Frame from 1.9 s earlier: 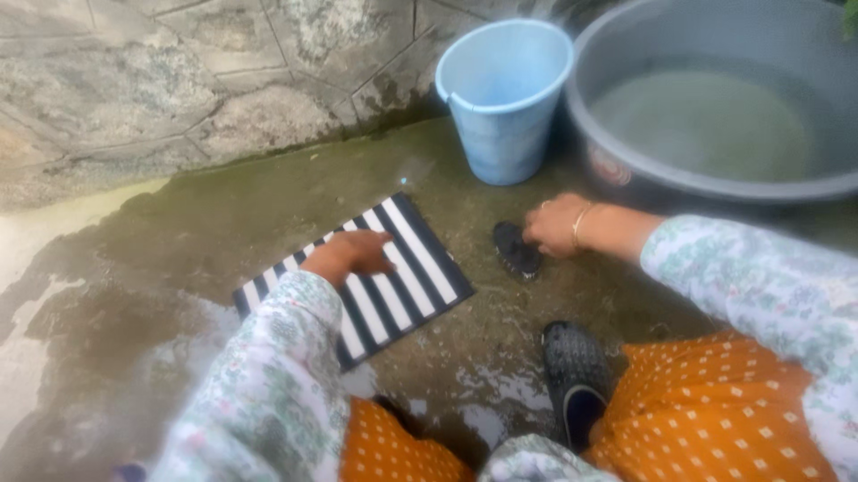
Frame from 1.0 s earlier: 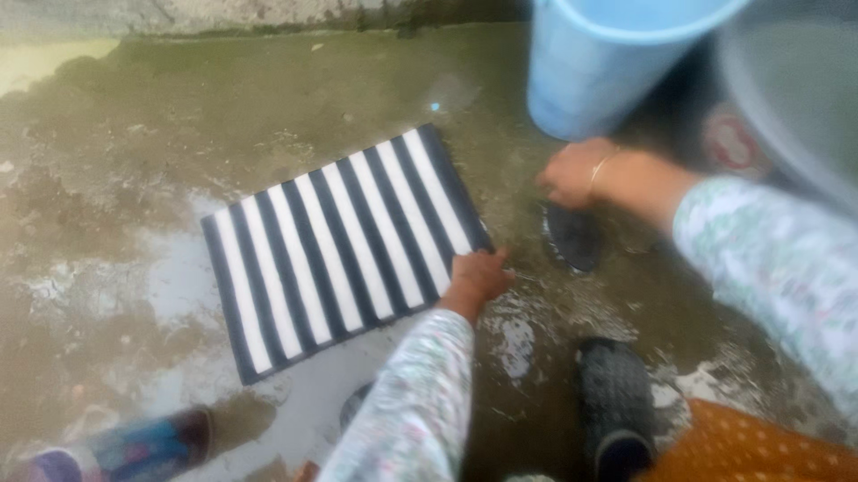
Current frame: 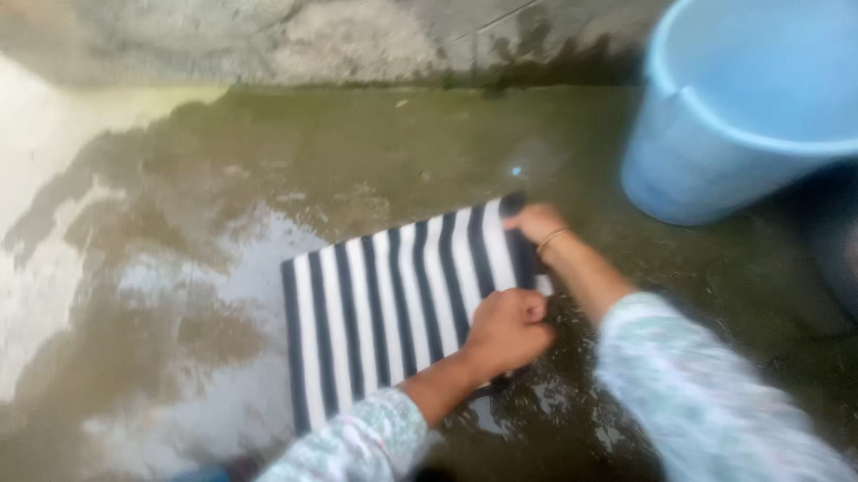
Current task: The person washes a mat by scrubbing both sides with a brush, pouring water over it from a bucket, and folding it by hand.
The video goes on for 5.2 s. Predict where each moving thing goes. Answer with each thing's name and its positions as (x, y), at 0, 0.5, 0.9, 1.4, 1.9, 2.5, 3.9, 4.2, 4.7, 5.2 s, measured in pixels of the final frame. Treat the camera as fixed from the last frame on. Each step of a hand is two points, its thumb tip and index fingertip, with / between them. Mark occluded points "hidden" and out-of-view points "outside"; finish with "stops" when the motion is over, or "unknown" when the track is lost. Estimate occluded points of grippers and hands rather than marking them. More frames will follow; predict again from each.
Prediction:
black and white striped mat: (409, 305) (459, 303) (492, 309) (483, 315) (504, 306) (484, 305) stops
light blue plastic bucket: (744, 114) (744, 114) (744, 114) (744, 114) (763, 57) outside hidden hidden (568, 139) (534, 127)
left hand: (539, 335)/(525, 333) (536, 380)/(526, 377) (447, 384)/(437, 378) (462, 296)/(431, 295) (467, 292)/(425, 279) (583, 299)/(556, 280) (543, 275)/(543, 273) (538, 302)/(529, 288) (548, 297)/(524, 269) (535, 245)/(519, 228)
right hand: (505, 221)/(506, 223) (532, 219)/(551, 186) (545, 269)/(538, 252) (772, 200)/(764, 194) outside outside unknown

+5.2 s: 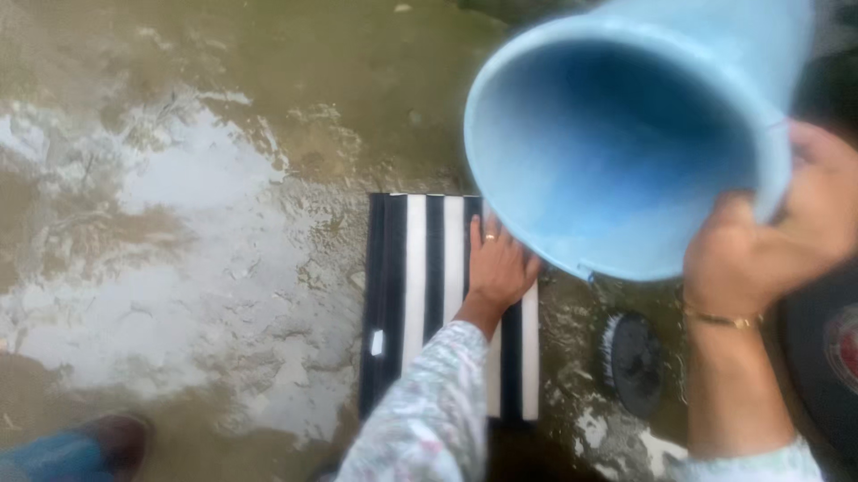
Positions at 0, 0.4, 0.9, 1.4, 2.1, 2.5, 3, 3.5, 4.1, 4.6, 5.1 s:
light blue plastic bucket: (637, 127) (621, 135) (617, 151) (631, 136) (765, 135) (844, 145) (807, 154) (707, 179) stops
black oval scrub brush: (633, 363) (633, 363) (633, 363) (633, 363) (633, 363) (633, 363) (633, 363) (646, 346) (461, 205) (459, 346) (483, 335)
left hand: (542, 255)/(522, 223) (514, 242)/(494, 217) (478, 289)/(456, 248) (496, 258)/(472, 215) (474, 254)/(446, 209) (460, 297)/(437, 261) (447, 298)/(432, 267) (411, 285)/(409, 256) (413, 218)/(417, 181) (413, 208)/(419, 180) (465, 278)/(431, 210)
right hand: (747, 208)/(741, 181) (730, 206)/(717, 196) (723, 225)/(714, 242) (728, 207)/(722, 234) outside outside outside (616, 362)/(660, 319) (458, 239)/(444, 184) (457, 378)/(425, 329) (487, 356)/(456, 318)

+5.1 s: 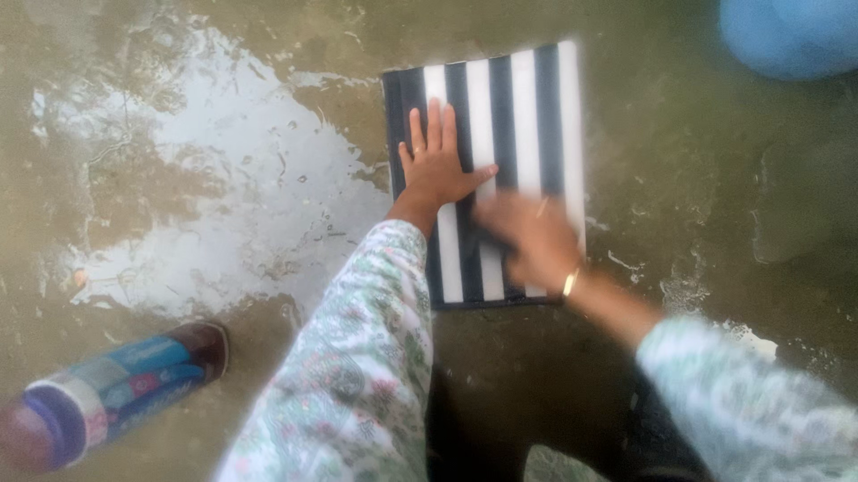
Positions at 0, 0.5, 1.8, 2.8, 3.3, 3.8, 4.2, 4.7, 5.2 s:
black oval scrub brush: (509, 230) (529, 97) (434, 113) (479, 70) (451, 107) (460, 323) (540, 160) (539, 290) (608, 286)
left hand: (489, 176)/(446, 107) (479, 174)/(432, 122) (453, 307)/(445, 249) (455, 317)/(447, 256) (423, 252)/(426, 239) (385, 236)/(387, 230) (380, 272)/(382, 262) (407, 266)/(409, 249) (505, 276)/(498, 247)
right hand: (514, 249)/(478, 213) (531, 131)/(507, 78) (463, 144)/(421, 113) (503, 103)/(470, 66) (470, 141)/(431, 103) (489, 331)/(430, 320) (555, 197)/(526, 144) (566, 312)/(523, 268) (605, 285)/(606, 240)

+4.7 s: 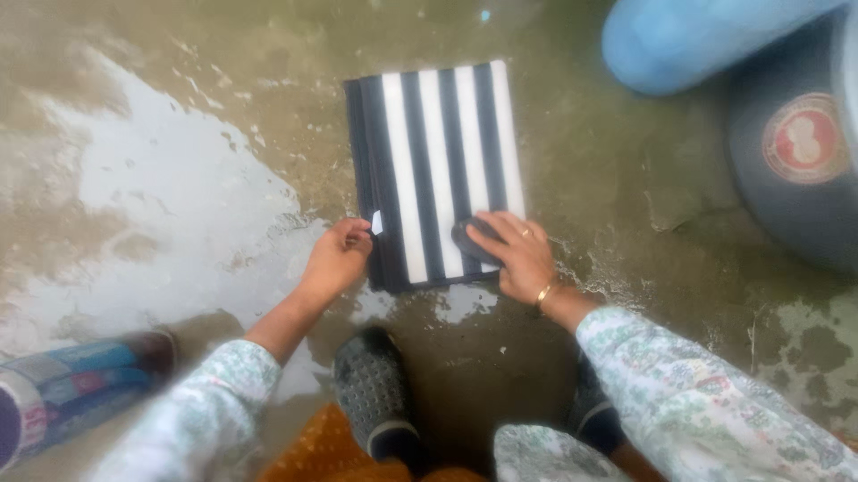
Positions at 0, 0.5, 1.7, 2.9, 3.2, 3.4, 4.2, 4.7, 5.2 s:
black oval scrub brush: (485, 242) (541, 230) (620, 162) (622, 148) (529, 176) (476, 180) (385, 73) (359, 111) (344, 106)
left hand: (365, 240)/(366, 226) (454, 226)/(446, 206) (389, 129)/(379, 125) (438, 292)/(464, 269) (503, 302)/(526, 267) (497, 309)/(517, 273) (493, 317)/(495, 290) (506, 313)/(511, 283) (506, 311)/(514, 283)
right hand: (512, 266)/(470, 229) (540, 236)/(535, 196) (485, 110)/(492, 99) (608, 185)/(628, 128) (549, 207)/(507, 180) (469, 220)/(445, 186) (377, 120)/(361, 87) (377, 154)/(330, 140) (346, 142)/(316, 116)

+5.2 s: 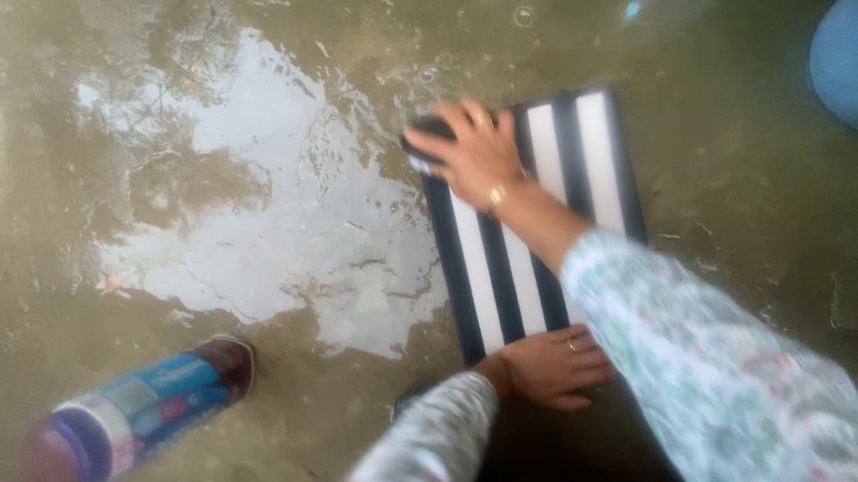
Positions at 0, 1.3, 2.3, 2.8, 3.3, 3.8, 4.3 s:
black oval scrub brush: (442, 142) (595, 159) (632, 326) (620, 320) (635, 300) (591, 175) (515, 20)
left hand: (585, 402)/(604, 368) (481, 298)/(482, 179) (489, 288)/(504, 208) (534, 291)/(517, 262) (620, 313)/(604, 236) (585, 210)/(580, 129) (528, 59)/outside
right hand: (439, 169)/(410, 138) (588, 182)/(562, 137) (599, 324)/(625, 278) (566, 322)/(615, 279) (641, 306)/(641, 295) (622, 282)/(617, 280) (613, 286)/(611, 283)

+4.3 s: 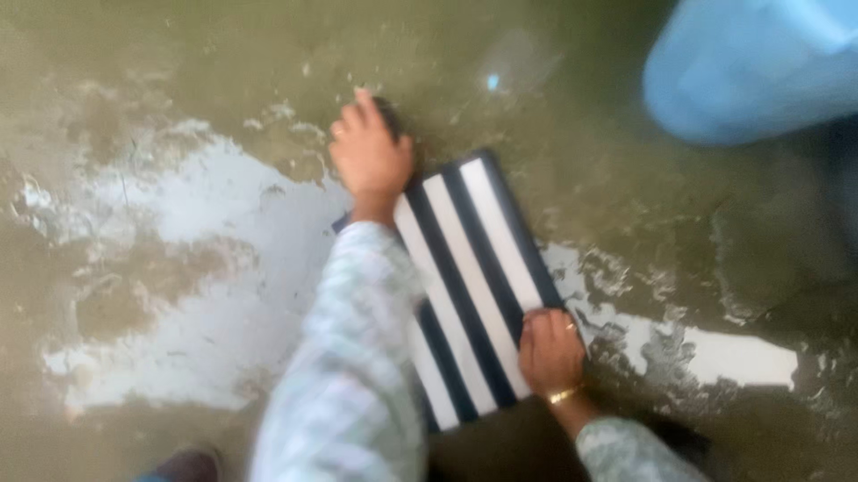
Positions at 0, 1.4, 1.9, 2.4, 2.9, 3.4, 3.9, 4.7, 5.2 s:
black and white striped mat: (460, 295) (460, 295) (460, 295) (460, 295) (460, 295) (460, 295) (460, 295) (482, 297) (490, 339)
black oval scrub brush: (379, 130) (433, 224) (366, 297) (426, 281) (464, 276) (471, 427) (546, 307) (649, 332) (691, 282)
left hand: (410, 149)/(361, 97) (456, 220)/(401, 193) (387, 298)/(334, 279) (427, 251)/(401, 253) (389, 270)/(395, 263) (395, 287)/(400, 277) (429, 318)/(417, 302) (448, 386)/(419, 377) (538, 376)/(523, 362)
right hand: (531, 326)/(529, 323) (529, 319)/(527, 313) (540, 334)/(537, 328) (431, 314)/(433, 245) (456, 301)/(482, 237) (480, 455)/(466, 380) (546, 328)/(554, 270) (650, 357)/(669, 309) (689, 313)/(732, 257)

